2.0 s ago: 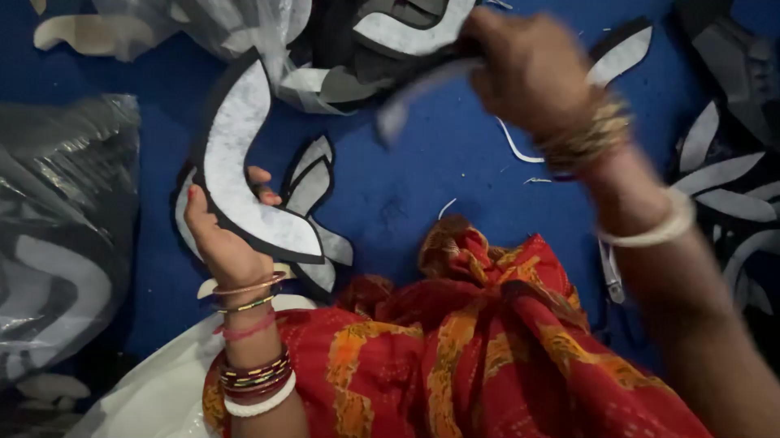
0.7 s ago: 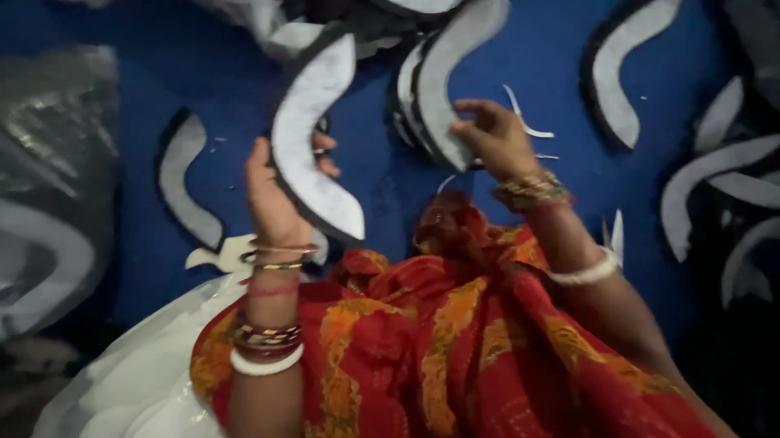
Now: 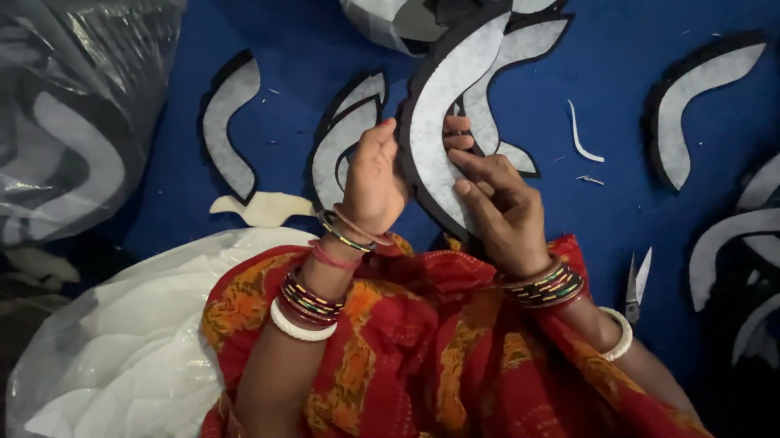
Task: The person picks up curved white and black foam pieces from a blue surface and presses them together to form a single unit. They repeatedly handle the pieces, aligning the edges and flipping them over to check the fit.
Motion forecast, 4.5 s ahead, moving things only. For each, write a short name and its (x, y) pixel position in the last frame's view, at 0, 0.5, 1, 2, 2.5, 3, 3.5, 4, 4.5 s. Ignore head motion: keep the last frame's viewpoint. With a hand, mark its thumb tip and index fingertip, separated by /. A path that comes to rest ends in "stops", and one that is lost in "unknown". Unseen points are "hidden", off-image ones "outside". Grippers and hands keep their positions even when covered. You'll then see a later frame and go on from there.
curved white and black foam piece: (411, 128) (415, 130) (354, 110) (365, 95) (416, 100) (512, 147) (466, 148) (479, 156) (455, 148)
curved grey-white and black foam piece: (431, 122) (432, 125) (364, 105) (379, 90) (433, 100) (517, 147) (476, 155) (488, 159) (467, 157)
left hand: (386, 123)/(432, 113) (393, 115)/(454, 118) (330, 106)/(371, 89) (345, 105)/(384, 94) (368, 120)/(423, 107) (438, 166)/(478, 142) (427, 156)/(481, 179) (481, 166)/(493, 191) (430, 144)/(472, 181)
right hand: (458, 188)/(454, 157) (458, 187)/(454, 158) (441, 204)/(470, 157) (448, 208)/(458, 157) (524, 112)/(527, 69) (583, 118)/(571, 80) (570, 123)/(556, 117) (563, 127)/(555, 123) (570, 133)/(561, 127)

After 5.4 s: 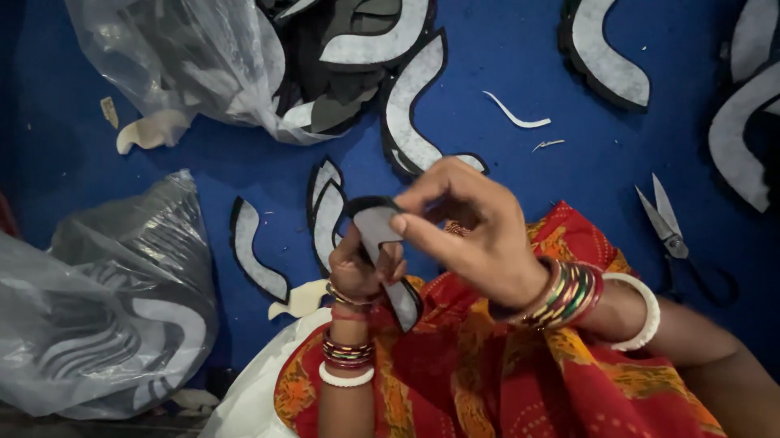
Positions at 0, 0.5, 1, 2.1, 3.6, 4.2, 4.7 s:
curved white and black foam piece: (368, 225) (364, 211) (364, 215) (375, 200) (396, 175) (405, 219) (407, 227)
curved grey-white and black foam piece: (378, 229) (372, 205) (374, 212) (385, 197) (399, 166) hidden hidden
left hand: (344, 224)/(389, 236) (349, 215)/(384, 214) (353, 214)/(386, 196) (384, 221)/(394, 208) (346, 218)/(380, 204) (347, 218)/(353, 192) (341, 214)/(354, 201)
right hand: (402, 227)/(408, 207) (411, 134)/(402, 113) (415, 138)/(405, 117) (424, 128)/(422, 112) (465, 99)/(453, 103) (468, 151)/(461, 144) (472, 157)/(467, 147)

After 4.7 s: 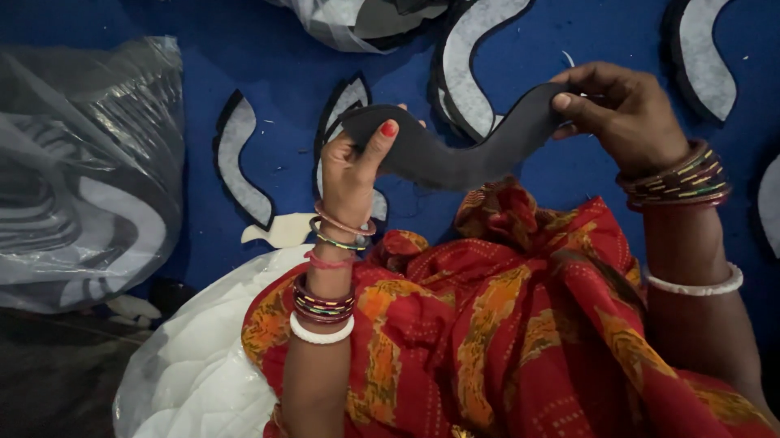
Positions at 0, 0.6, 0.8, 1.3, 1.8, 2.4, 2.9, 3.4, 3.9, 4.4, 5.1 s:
curved white and black foam piece: (457, 165) (454, 172) (448, 174) (440, 171) (435, 149) (442, 158) (451, 144) (408, 164) (396, 101) (395, 94) (125, 248)
curved grey-white and black foam piece: hidden hidden hidden hidden hidden hidden hidden (395, 155) (372, 134) (377, 132) (248, 164)
left hand: (391, 128)/(406, 116) (381, 128)/(398, 123) (370, 129)/(389, 124) (351, 117)/(367, 102) (357, 109)/(363, 84) (369, 120)/(376, 86) (370, 142)/(382, 109) (275, 130)/(384, 106) (410, 153)/(442, 127) (367, 129)/(448, 111) (74, 276)/(103, 214)
right hand: (559, 100)/(553, 86) (558, 103)/(551, 88) (555, 101)/(545, 87) (541, 102)/(530, 87) (523, 96)/(513, 86) (537, 102)/(538, 83) (566, 97)/(571, 78) (602, 109)/(601, 113) (486, 146)/(483, 129) (449, 189)/(456, 172) (355, 175)/(350, 156)

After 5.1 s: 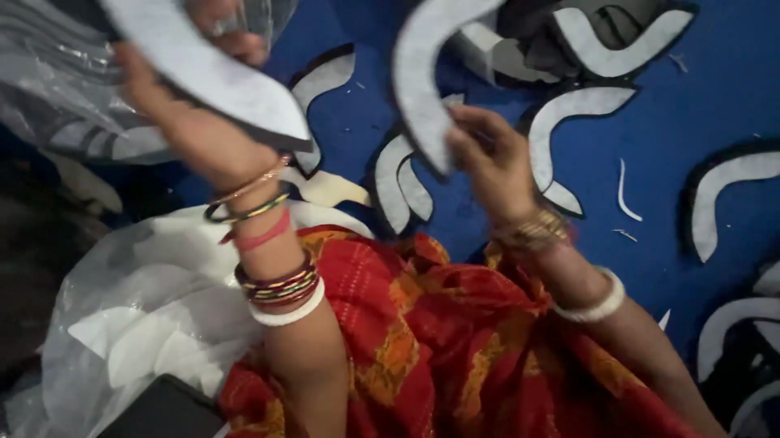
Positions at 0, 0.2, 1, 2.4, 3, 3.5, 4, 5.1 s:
curved white and black foam piece: (195, 67) (164, 69) (262, 66) (520, 110) (516, 112) (516, 116) (488, 96) (477, 80)
curved grey-white and black foam piece: (414, 61) (319, 89) (385, 121) stops
curved white foam piece with black edge: (548, 119) (548, 119) (548, 119) (523, 110) (520, 112) (519, 116) (483, 95) (458, 80)
left hand: (119, 62)/(190, 10) (77, 63)/(136, 10) (193, 45)/(248, 9) (506, 88)/(576, 91) (498, 89)/(566, 87) (502, 103)/(571, 98) (477, 88)/(530, 97) (458, 63)/(515, 50)
right hand: (453, 135)/(453, 113) (355, 144)/(355, 129) (461, 175)/(468, 157) (544, 169)/(550, 134) (546, 171)/(549, 136) (546, 176)/(549, 142) (523, 176)/(559, 148) (528, 181)/(536, 134)

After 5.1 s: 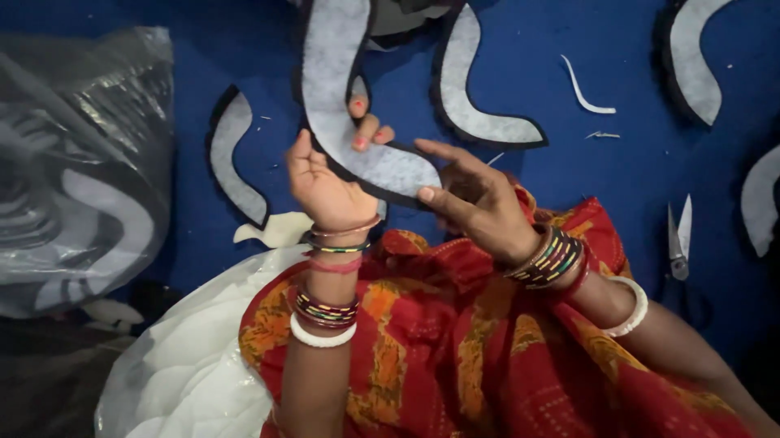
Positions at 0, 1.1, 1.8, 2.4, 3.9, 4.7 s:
curved white and black foam piece: (327, 136) (454, 139) (427, 158) (421, 145) (522, 137) (357, 142)
curved white foam piece with black edge: (334, 128) (459, 145) (439, 162) (431, 149) hidden (364, 136)
left hand: (301, 132)/(341, 98) (394, 165)/(443, 129) (396, 162)/(468, 169) (373, 151)/(445, 155) (496, 234)/(525, 165) (331, 125)/(365, 109)
right hand: (423, 194)/(416, 145) (546, 85)/(531, 40) (550, 88)/(536, 46) (564, 88)/(545, 63) (579, 106)/(542, 70) (427, 207)/(423, 160)

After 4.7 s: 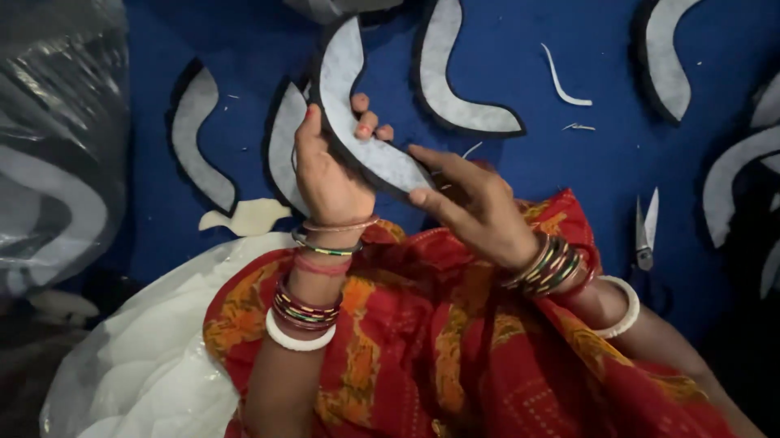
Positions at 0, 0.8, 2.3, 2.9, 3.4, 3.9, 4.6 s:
curved white and black foam piece: (339, 128) (298, 107) (348, 92) (328, 117) (330, 120) (332, 119) (343, 121)
curved white foam piece with black edge: (346, 122) (306, 100) (360, 51) (317, 82) (318, 85) (319, 85) hidden
left hand: (310, 108)/(347, 92) (281, 125)/(314, 82) (383, 127)/(346, 95) (348, 126)/(344, 94) (353, 129)/(342, 99) (352, 127)/(340, 97) (300, 103)/(295, 71)
right hand: (412, 199)/(409, 149) (411, 201)/(423, 141) (445, 158)/(436, 140) (437, 173)/(429, 162) (436, 174)/(429, 159) (433, 179)/(427, 161) (430, 184)/(427, 157)

